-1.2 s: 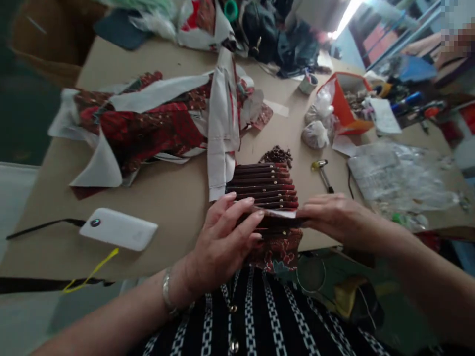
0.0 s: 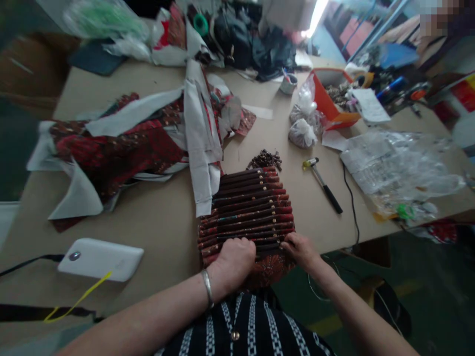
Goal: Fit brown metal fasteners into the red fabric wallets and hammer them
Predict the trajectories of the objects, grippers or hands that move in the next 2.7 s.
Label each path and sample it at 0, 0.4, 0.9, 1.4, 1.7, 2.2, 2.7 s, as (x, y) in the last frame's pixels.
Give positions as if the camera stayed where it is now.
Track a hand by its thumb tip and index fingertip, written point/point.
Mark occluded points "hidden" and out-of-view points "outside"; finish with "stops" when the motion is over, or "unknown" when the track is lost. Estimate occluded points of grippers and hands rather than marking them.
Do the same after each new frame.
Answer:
red patterned fabric wallet: (261, 264) (263, 254) (254, 261) (243, 270) (243, 270) (243, 270) hidden
red patterned fabric wallet: hidden hidden (211, 123) (171, 127) (192, 156) (215, 171) (274, 282)
long white paper strip: (200, 140) (200, 140) (200, 140) (183, 103) (193, 150) (206, 163) (206, 163)
left hand: (251, 254)/(250, 254) (253, 261)/(264, 263) (258, 263)/(264, 262) (203, 180)/(175, 138) (188, 177)/(190, 161) (192, 185)/(181, 147) (257, 275)/(250, 278)
right hand: (285, 244)/(288, 249) (280, 233)/(284, 237) (205, 129)/(212, 136) (168, 143)/(188, 158) (190, 164)/(174, 163) (250, 161)/(246, 165) (301, 275)/(297, 272)

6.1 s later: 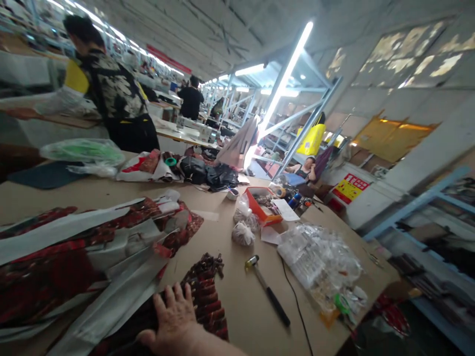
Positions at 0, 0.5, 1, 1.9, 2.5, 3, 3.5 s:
handful of brown metal fasteners: hidden hidden hidden (211, 261) (205, 252) (205, 244) (211, 248)

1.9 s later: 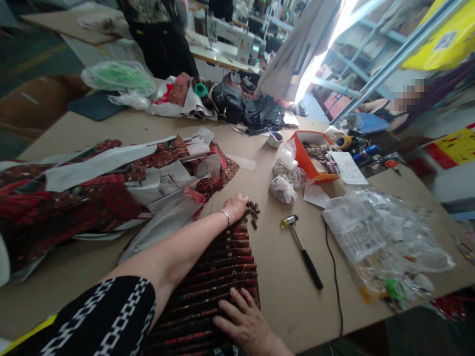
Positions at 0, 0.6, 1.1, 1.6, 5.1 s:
handful of brown metal fasteners: (243, 209) (238, 201) (236, 196) (243, 200) (242, 213)
left hand: (250, 207)/(247, 203) (246, 192)/(246, 193) (252, 185)/(248, 190) (256, 194)/(247, 200) (256, 211)/(245, 216)

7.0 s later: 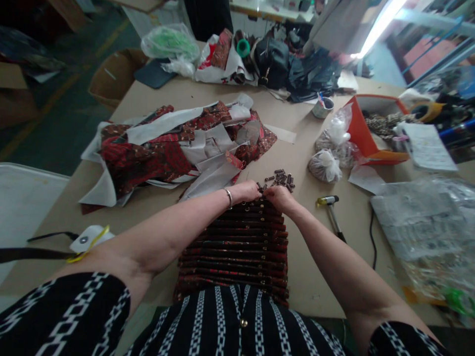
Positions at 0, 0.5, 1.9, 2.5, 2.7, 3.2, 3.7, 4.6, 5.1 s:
left hand: (265, 197)/(258, 201) (263, 197)/(256, 199) (259, 199)/(251, 202) (251, 197)/(247, 201) (253, 198)/(252, 203) (263, 194)/(257, 201) (259, 205)/(254, 208) (255, 203)/(252, 206) (254, 203)/(252, 203)
right hand: (268, 198)/(261, 197) (268, 199)/(262, 198) (262, 198)/(260, 197) (258, 191)/(258, 191) (253, 190)/(254, 191) (262, 195)/(259, 197) (266, 203)/(261, 203) stops

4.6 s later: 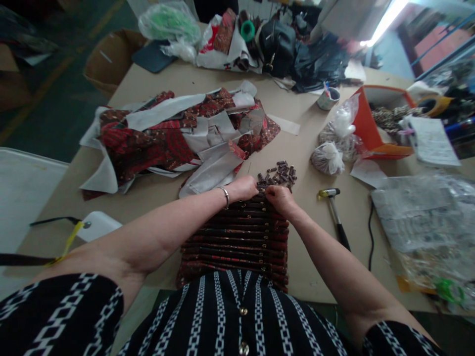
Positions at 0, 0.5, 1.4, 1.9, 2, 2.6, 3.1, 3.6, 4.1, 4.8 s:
pile of brown metal fasteners: (279, 175) (279, 175) (283, 165) (282, 164) (282, 164) (299, 164) (295, 166) (296, 172) stops
left hand: (257, 193)/(254, 196) (256, 193)/(253, 193) (251, 193)/(249, 197) (251, 192)/(247, 197) (252, 192)/(248, 197) (253, 191)/(248, 198) (254, 190)/(248, 196) (273, 177)/(272, 178) (268, 182)/(267, 187) (258, 198)/(254, 205)
right hand: (267, 195)/(264, 196) (266, 195)/(265, 197) (266, 183)/(257, 183) (272, 186)/(257, 187) (270, 187)/(256, 188) (286, 182)/(278, 178) (287, 181)/(285, 181) (269, 188)/(263, 185) (270, 183)/(271, 182) (268, 202)/(263, 202)

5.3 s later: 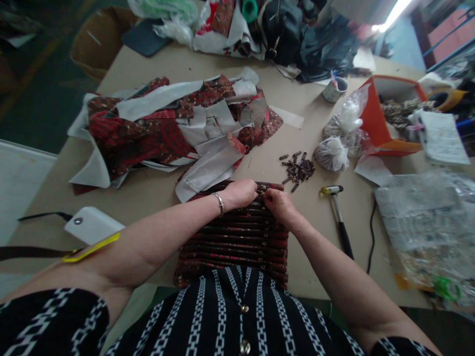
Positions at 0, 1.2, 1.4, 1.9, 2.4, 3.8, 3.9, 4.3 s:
left hand: (257, 195)/(253, 198) (268, 191)/(261, 201) (268, 199)/(260, 205) (265, 204)/(260, 208) (262, 205)/(258, 210) (255, 205)/(254, 206) (256, 203)/(253, 206) (263, 193)/(263, 201)
right hand: (267, 200)/(263, 201) (266, 197)/(265, 194) (270, 200)/(267, 197) (267, 205)/(265, 204) (271, 205)/(265, 205) (262, 205)/(260, 209) stops

